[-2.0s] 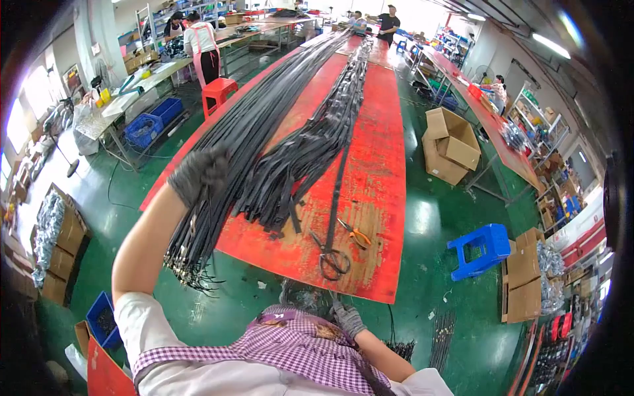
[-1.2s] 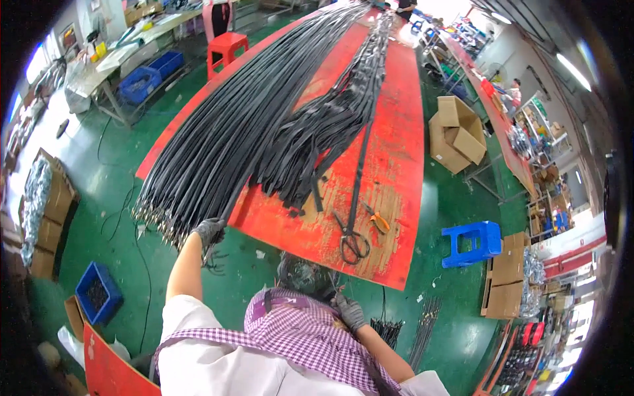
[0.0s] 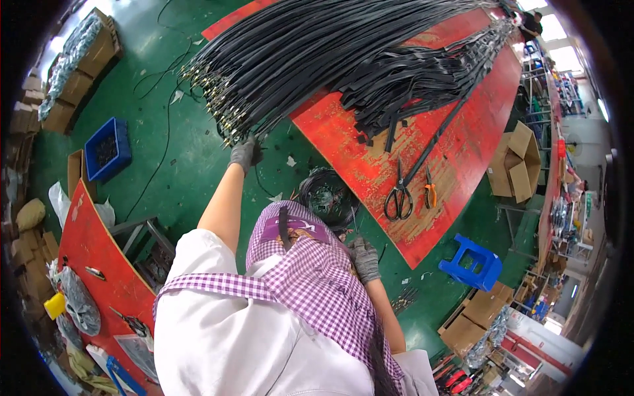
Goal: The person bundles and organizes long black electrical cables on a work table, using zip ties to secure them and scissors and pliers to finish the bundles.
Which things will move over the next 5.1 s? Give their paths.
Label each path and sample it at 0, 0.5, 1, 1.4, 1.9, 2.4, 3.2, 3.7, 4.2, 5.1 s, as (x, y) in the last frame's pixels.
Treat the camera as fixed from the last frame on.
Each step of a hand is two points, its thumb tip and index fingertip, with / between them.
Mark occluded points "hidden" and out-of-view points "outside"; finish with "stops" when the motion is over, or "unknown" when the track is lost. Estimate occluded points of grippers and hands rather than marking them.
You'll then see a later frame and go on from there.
long flat black sleeve: (439, 133) (439, 133) (439, 133) (439, 133) (439, 133) (439, 133) (439, 133) (444, 132) (465, 126) (490, 140)
short thin black wire: hidden hidden hidden hidden (265, 156) (288, 166) (403, 215) (330, 137) hidden hidden
left hand: (258, 135)/(259, 140) (264, 144)/(262, 144) (252, 138)/(255, 143) (247, 134)/(251, 138) (244, 145)/(246, 147) (290, 147)/(292, 149) (425, 232)/(427, 215) (339, 138)/(336, 140) (334, 139)/(329, 138) (332, 138)/(326, 136)
right hand: (356, 241)/(350, 248) (358, 247)/(353, 252) (352, 251)/(350, 252) (359, 247)/(351, 256) (360, 249)/(353, 257) (349, 248)/(352, 238) (405, 232)/(395, 231) (410, 178)/(410, 180) (420, 153)/(420, 157) (439, 206)/(435, 210)

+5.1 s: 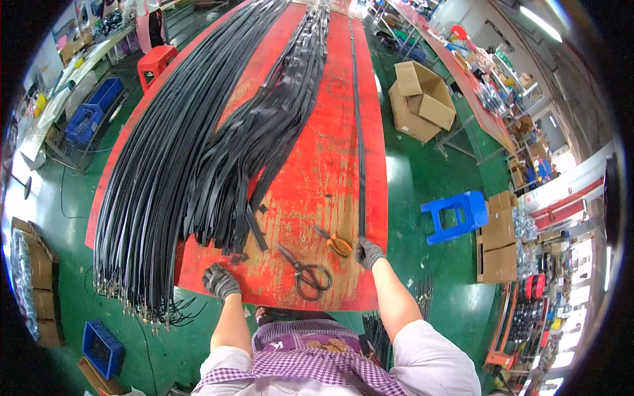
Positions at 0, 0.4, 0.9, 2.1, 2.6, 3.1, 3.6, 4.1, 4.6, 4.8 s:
long flat black sleeve: (359, 134) (364, 177) (420, 217) stops
short thin black wire: hidden hidden (289, 364) (384, 336) (396, 335) (401, 335) (399, 335) (396, 334) hidden hidden
left hand: (220, 269)/(216, 270) (214, 270)/(216, 271) (300, 332)/(300, 327) (383, 344)/(380, 342) (398, 332)/(397, 331) (405, 334)/(402, 334) (404, 338)/(400, 339) (405, 337)/(400, 340) (409, 321)/(404, 324) (415, 325)/(410, 327)
right hand: (361, 236)/(360, 242) (356, 250)/(352, 260) (345, 376)/(346, 375) (377, 373)/(372, 375) (383, 357)/(384, 358) (396, 348)/(395, 349) (387, 348)/(388, 348) (385, 344)/(385, 345) (414, 342)/(415, 343) (412, 337)/(414, 335)

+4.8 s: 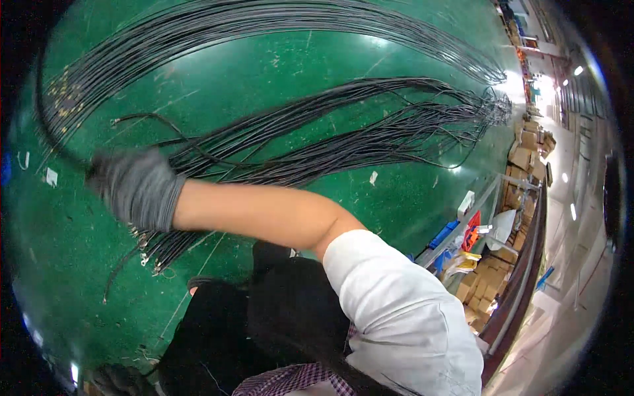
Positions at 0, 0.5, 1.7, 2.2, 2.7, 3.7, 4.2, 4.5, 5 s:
black cable with ring terminal: (69, 158) outside (258, 393) (203, 257) outside outside outside outside (210, 351)
left hand: outside outside outside/(122, 392) unknown
right hand: (107, 199)/(98, 184) (162, 394)/(155, 387) (102, 162)/(112, 149) unknown

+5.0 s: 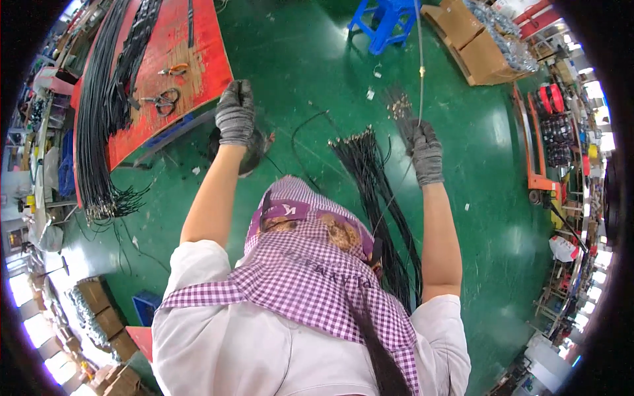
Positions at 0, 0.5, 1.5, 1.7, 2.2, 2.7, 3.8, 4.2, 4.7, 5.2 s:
black cable with ring terminal: (297, 158) (297, 158) (307, 157) (323, 139) (339, 90) (334, 88) (206, 159) (181, 188) (221, 216) (254, 229)
thin gray cable with brass fitting: (422, 72) (362, 121) (358, 144) (356, 127) (391, 92) (410, 99) (172, 95) (156, 130) (199, 151) (195, 188)
left hand: (247, 85)/(246, 86) (288, 111)/(285, 112) (322, 117)/(322, 117) (333, 106)/(336, 107) (345, 36)/(350, 39) (346, 32)/(354, 24) (153, 106)/(178, 94) (133, 147)/(145, 137) (154, 174)/(181, 159) (163, 211)/(225, 200)
right hand: (416, 126)/(410, 124) (363, 150)/(364, 138) (347, 151)/(345, 154) (346, 139)/(344, 139) (395, 110)/(390, 109) (417, 136)/(411, 132) (182, 151)/(181, 147) (172, 184)/(170, 170) (212, 227)/(210, 207) (228, 266)/(217, 255)

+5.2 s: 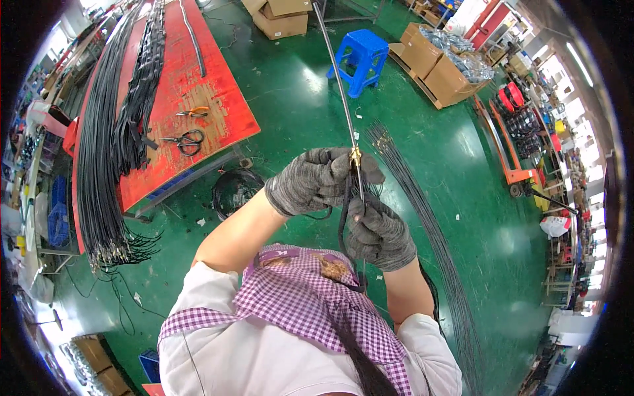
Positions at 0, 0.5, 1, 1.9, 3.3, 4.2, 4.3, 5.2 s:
black cable with ring terminal: (343, 220) (358, 222) (370, 230) (334, 214) (178, 178) (234, 131) (242, 128) (283, 109)
thin gray cable with brass fitting: (356, 155) (368, 153) (374, 152) (304, 127) (169, 151) (227, 104) (236, 99) (276, 85)
short thin black wire: (319, 217) (330, 226) hidden hidden (175, 165) (230, 123) (249, 124) (291, 117)
left hand: (348, 163)/(370, 167) (359, 164)/(375, 172) (379, 167)/(382, 174) (400, 218)/(399, 188) (171, 171)/(172, 170) (224, 122)/(225, 121) (236, 116)/(237, 117) (276, 97)/(284, 96)
right hand: (377, 212)/(356, 215) (392, 209)/(380, 217) (380, 193)/(386, 176) (323, 177)/(313, 164) (183, 182)/(185, 174) (240, 134)/(238, 129) (248, 129)/(245, 122) (284, 110)/(284, 108)

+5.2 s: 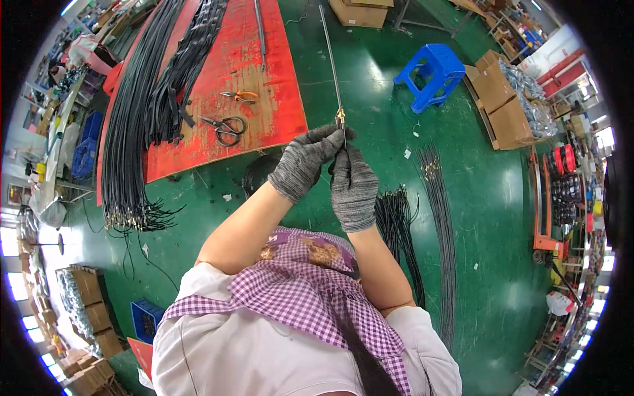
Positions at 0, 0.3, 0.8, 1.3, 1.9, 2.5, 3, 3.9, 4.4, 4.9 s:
black cable with ring terminal: (341, 153) (330, 155) (280, 145) (226, 127) (241, 184) (234, 184) (242, 185) (242, 198) (236, 172) (249, 169)
thin gray cable with brass fitting: (341, 118) (328, 120) (255, 63) (206, 56) (261, 111) (255, 115) (249, 122) (236, 162) (237, 139) (249, 134)
short thin black wire: (348, 166) (340, 166) (293, 164) (237, 141) hidden hidden hidden hidden hidden hidden
pull wire with green string loop: hidden hidden hidden hidden (261, 117) (261, 117) (261, 117) (261, 117) (280, 125) (250, 123)
left hand: (337, 135)/(346, 134) (326, 136)/(338, 137) (256, 75)/(262, 81) (206, 66)/(210, 69) (258, 125)/(264, 127) (249, 135)/(254, 129) (248, 133)/(256, 133) (239, 166)/(242, 168) (239, 143)/(240, 147) (247, 137)/(253, 141)
right hand: (343, 156)/(343, 150) (332, 159)/(330, 153) (289, 175)/(293, 168) (243, 152)/(246, 140) (256, 116)/(256, 114) (247, 121)/(247, 118) (246, 127)/(250, 127) (252, 152)/(257, 155) (277, 112)/(289, 112) (257, 161)/(256, 151)

